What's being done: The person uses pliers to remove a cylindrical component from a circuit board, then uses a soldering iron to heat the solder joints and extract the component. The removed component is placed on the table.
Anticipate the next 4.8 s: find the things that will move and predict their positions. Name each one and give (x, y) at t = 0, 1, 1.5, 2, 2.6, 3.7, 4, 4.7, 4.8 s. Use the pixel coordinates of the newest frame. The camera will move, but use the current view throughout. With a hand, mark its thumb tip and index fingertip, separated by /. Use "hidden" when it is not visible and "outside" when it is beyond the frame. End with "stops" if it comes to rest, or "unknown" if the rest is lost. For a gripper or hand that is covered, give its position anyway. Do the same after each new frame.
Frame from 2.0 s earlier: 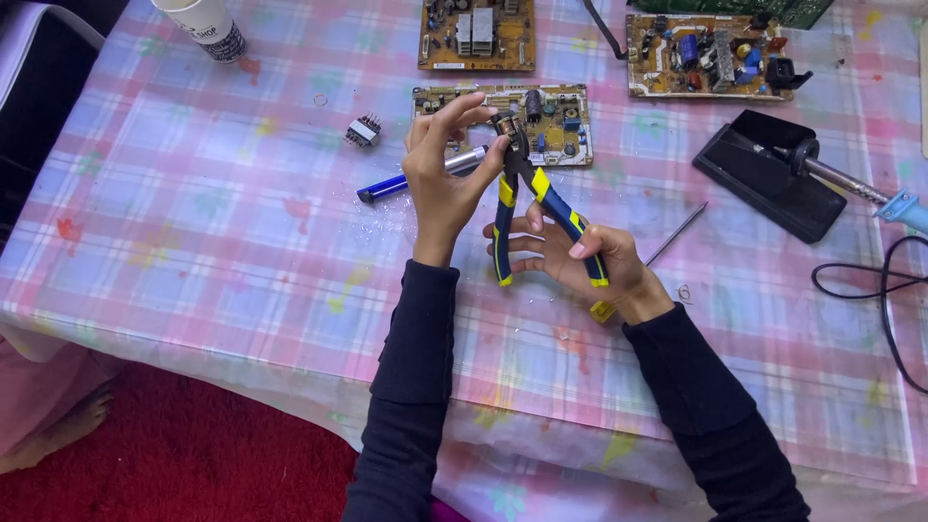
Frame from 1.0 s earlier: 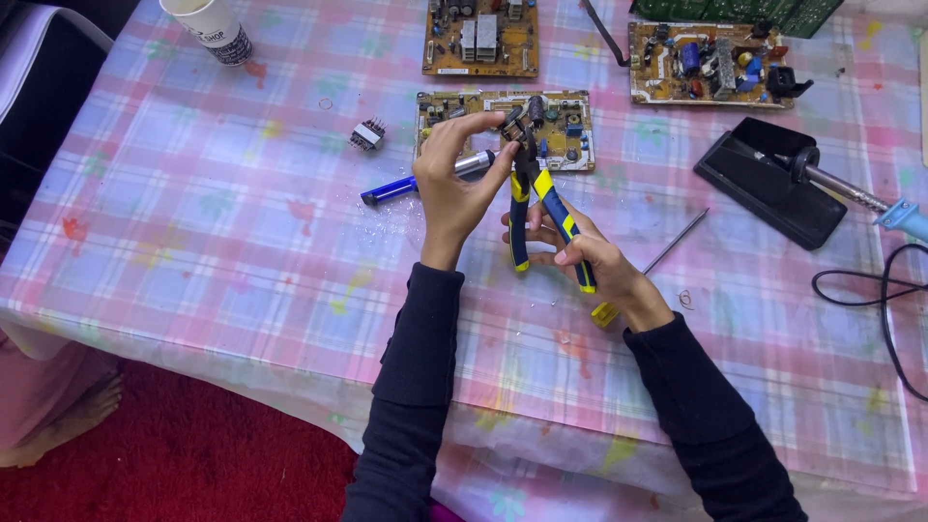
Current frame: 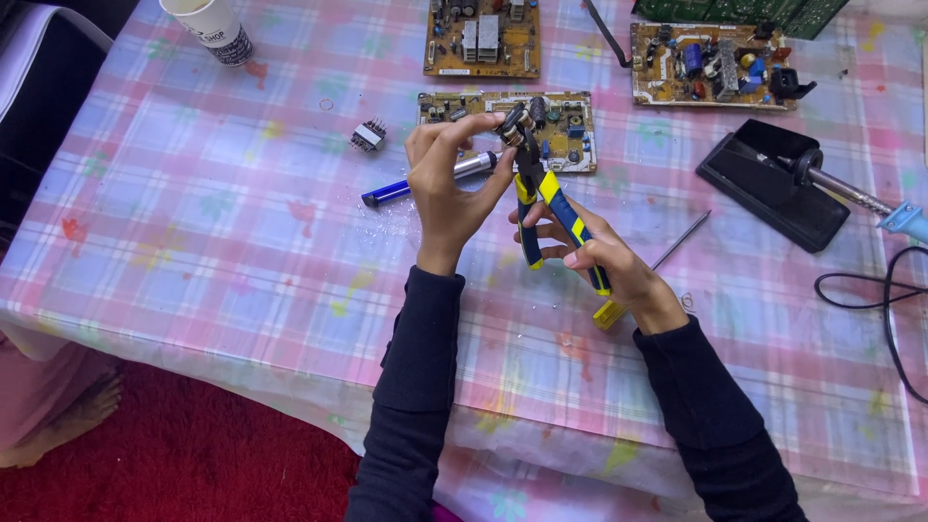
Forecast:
blue and yellow cutting pliers: (544, 199) (567, 177) (569, 175) (558, 177) (570, 178) (559, 187) (562, 187) (551, 188) (549, 190)
small black copper-wound coil: (513, 126) (533, 99) (544, 92) (534, 94) (543, 95) (522, 121) (524, 117) (516, 124) (514, 124)
left hand: (513, 143)/(494, 118) (588, 189)/(564, 147) (587, 181)/(572, 146) (588, 189)/(573, 177) (527, 137)/(478, 97) (509, 139)/(496, 110) (525, 145)/(510, 124) (494, 137)/(497, 131) (493, 137)/(496, 132)
right hand: (566, 267)/(525, 215) (569, 234)/(600, 152) (561, 232)/(557, 199) (554, 245)/(543, 239) (569, 236)/(576, 169) (562, 243)/(563, 220) (556, 246)/(562, 221) stops

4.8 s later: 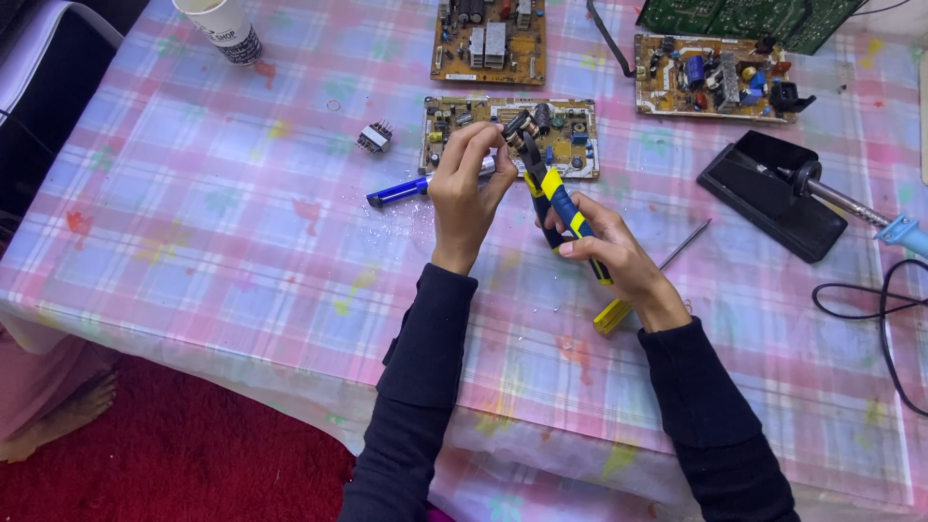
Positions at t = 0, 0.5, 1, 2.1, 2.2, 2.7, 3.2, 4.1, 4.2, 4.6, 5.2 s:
blue and yellow cutting pliers: (552, 194) (553, 196) (559, 185) (547, 172) (546, 171) (544, 173) (540, 174) (567, 189) (563, 192) stops
small black copper-wound coil: (521, 129) (529, 125) (526, 117) (530, 94) (528, 93) (525, 97) (520, 108) (543, 116) (537, 119) (530, 126) (524, 130)
left hand: (499, 141)/(503, 136) (512, 143)/(511, 141) (585, 185)/(579, 163) (582, 195)/(542, 172) (581, 190)/(544, 174) (578, 186)/(545, 178) (574, 182)/(545, 187) (538, 142)/(519, 112) (537, 140)/(517, 114) (523, 138)/(507, 121) (520, 138)/(502, 122)
right hand: (562, 249)/(559, 227) (557, 266)/(556, 171) (556, 240)/(603, 141) (539, 266)/(531, 247) (542, 260)/(544, 251) (540, 255)/(544, 245) (547, 249)/(546, 233) (582, 264)/(546, 209) (575, 266)/(545, 218) (568, 269)/(543, 230) (566, 262)/(559, 232)

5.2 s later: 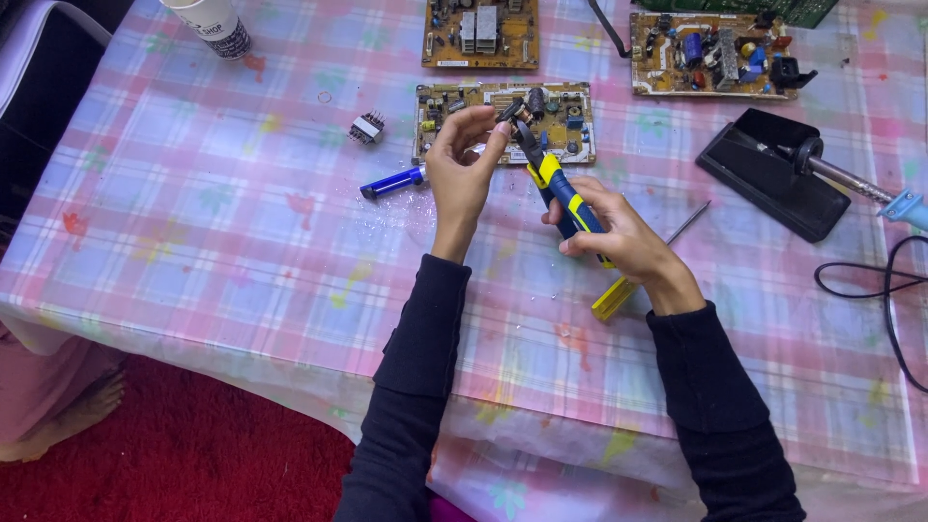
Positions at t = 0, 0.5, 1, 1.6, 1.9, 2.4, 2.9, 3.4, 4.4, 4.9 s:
blue and yellow cutting pliers: (555, 183) (566, 164) (566, 166) (559, 173) (550, 157) (564, 180) (554, 180) (552, 178) (583, 196) (583, 196)
small black copper-wound coil: (513, 116) (547, 84) (529, 95) (533, 102) (529, 86) (530, 105) (515, 115) (512, 113) (576, 152) (574, 157)
left hand: (510, 125)/(491, 109) (515, 120)/(506, 110) (596, 184)/(566, 150) (594, 183)/(564, 153) (587, 169)/(559, 149) (522, 124)/(505, 96) (512, 125)/(503, 108) (510, 123)/(496, 103) (571, 158)/(562, 138) (575, 169)/(562, 141)
right hand: (560, 250)/(553, 220) (561, 237)/(564, 195) (561, 217)/(580, 147) (559, 222)/(546, 190) (553, 210)/(549, 199) (566, 234)/(547, 209) (564, 238)/(544, 192) (551, 245)/(542, 227) (581, 168)/(595, 152) (581, 171)/(588, 161)

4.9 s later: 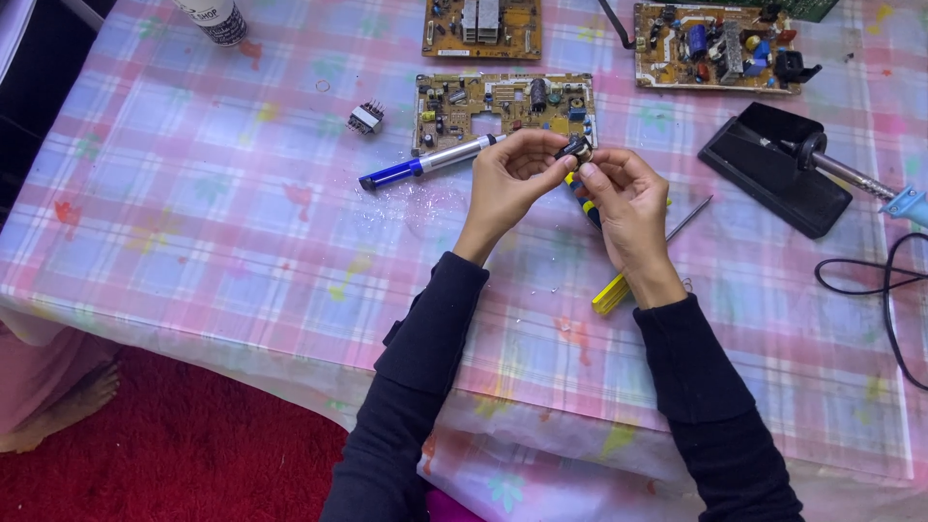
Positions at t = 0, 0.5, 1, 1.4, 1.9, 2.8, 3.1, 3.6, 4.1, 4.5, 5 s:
blue and yellow cutting pliers: (584, 190) (584, 190) (584, 190) (584, 190) (584, 190) (584, 190) (584, 190) (584, 190) (584, 190) (587, 178) (627, 161)
small black copper-wound coil: (576, 151) (577, 148) (587, 146) (585, 149) (600, 142) (586, 149) (591, 148) (597, 147) (586, 148) (535, 127) (498, 109)
left hand: (577, 163)/(564, 135) (571, 160)/(557, 122) (570, 155)/(571, 150) (574, 156)/(570, 159) (576, 161)/(575, 137) (579, 162)/(556, 126) (586, 166)/(568, 131) (584, 164)/(566, 133) (579, 166)/(563, 140) (530, 146)/(522, 120) (493, 124)/(488, 110)
right hand: (583, 165)/(590, 155) (588, 161)/(593, 154) (599, 159)/(596, 156) (591, 161)/(598, 157) (612, 154)/(609, 149) (592, 164)/(601, 135) (607, 154)/(588, 146) (623, 144)/(591, 159) (607, 150)/(586, 158) (565, 209)/(594, 191) (606, 155)/(619, 165)

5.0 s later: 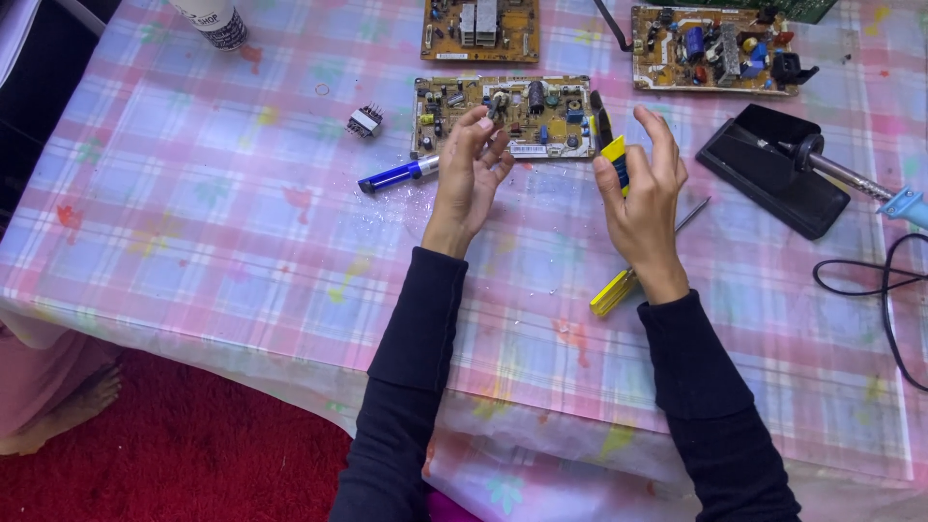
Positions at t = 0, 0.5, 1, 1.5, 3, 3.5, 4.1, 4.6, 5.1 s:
blue and yellow cutting pliers: (619, 161) (596, 168) (593, 174) (580, 180) (561, 205) (559, 208) (572, 198) (563, 204) (561, 196)
small black copper-wound coil: (496, 110) (514, 121) (518, 122) (518, 129) (516, 139) (527, 139) (535, 129) (540, 138) (534, 128)
left hand: (491, 125)/(486, 111) (497, 126)/(507, 129) (499, 129)/(505, 128) (503, 134)/(505, 123) (502, 135)/(516, 127) (509, 135)/(516, 111) (540, 153)/(527, 107) (536, 157)/(534, 114) (530, 147)/(518, 119)
right hand: (602, 156)/(616, 165) (648, 163)/(607, 155) (629, 163)/(603, 164) (601, 185)/(579, 194) (549, 266)/(545, 242) (550, 276)/(529, 236) (567, 243)/(542, 231) (569, 255)/(540, 242) (564, 235)/(578, 185)

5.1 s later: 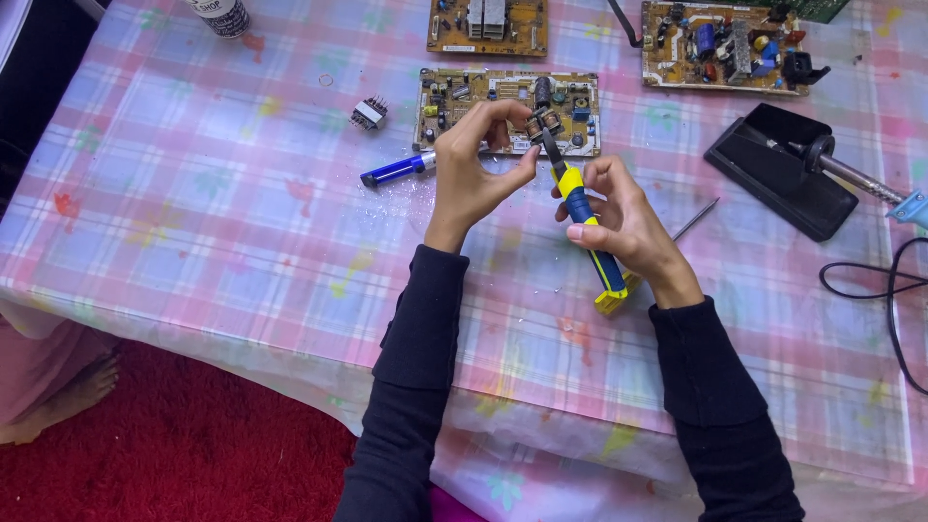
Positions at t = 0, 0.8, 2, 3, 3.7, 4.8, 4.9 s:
blue and yellow cutting pliers: (576, 196) (576, 172) (562, 164) (578, 170) (574, 172) (571, 164) (567, 164)
small black copper-wound coil: (542, 125) (550, 94) (524, 87) (556, 114) (545, 116) (544, 116) (534, 107)
left hand: (538, 144)/(527, 115) (579, 141)/(575, 138) (566, 165)/(571, 125) (633, 227)/(569, 148) (620, 203)/(555, 153) (623, 195)/(550, 144) (620, 197)/(543, 144)
right hand: (571, 234)/(585, 183) (563, 195)/(622, 134) (536, 221)/(558, 166) (569, 235)/(559, 217) (569, 215)/(567, 215) (589, 228)/(579, 220) (585, 236)/(579, 225)

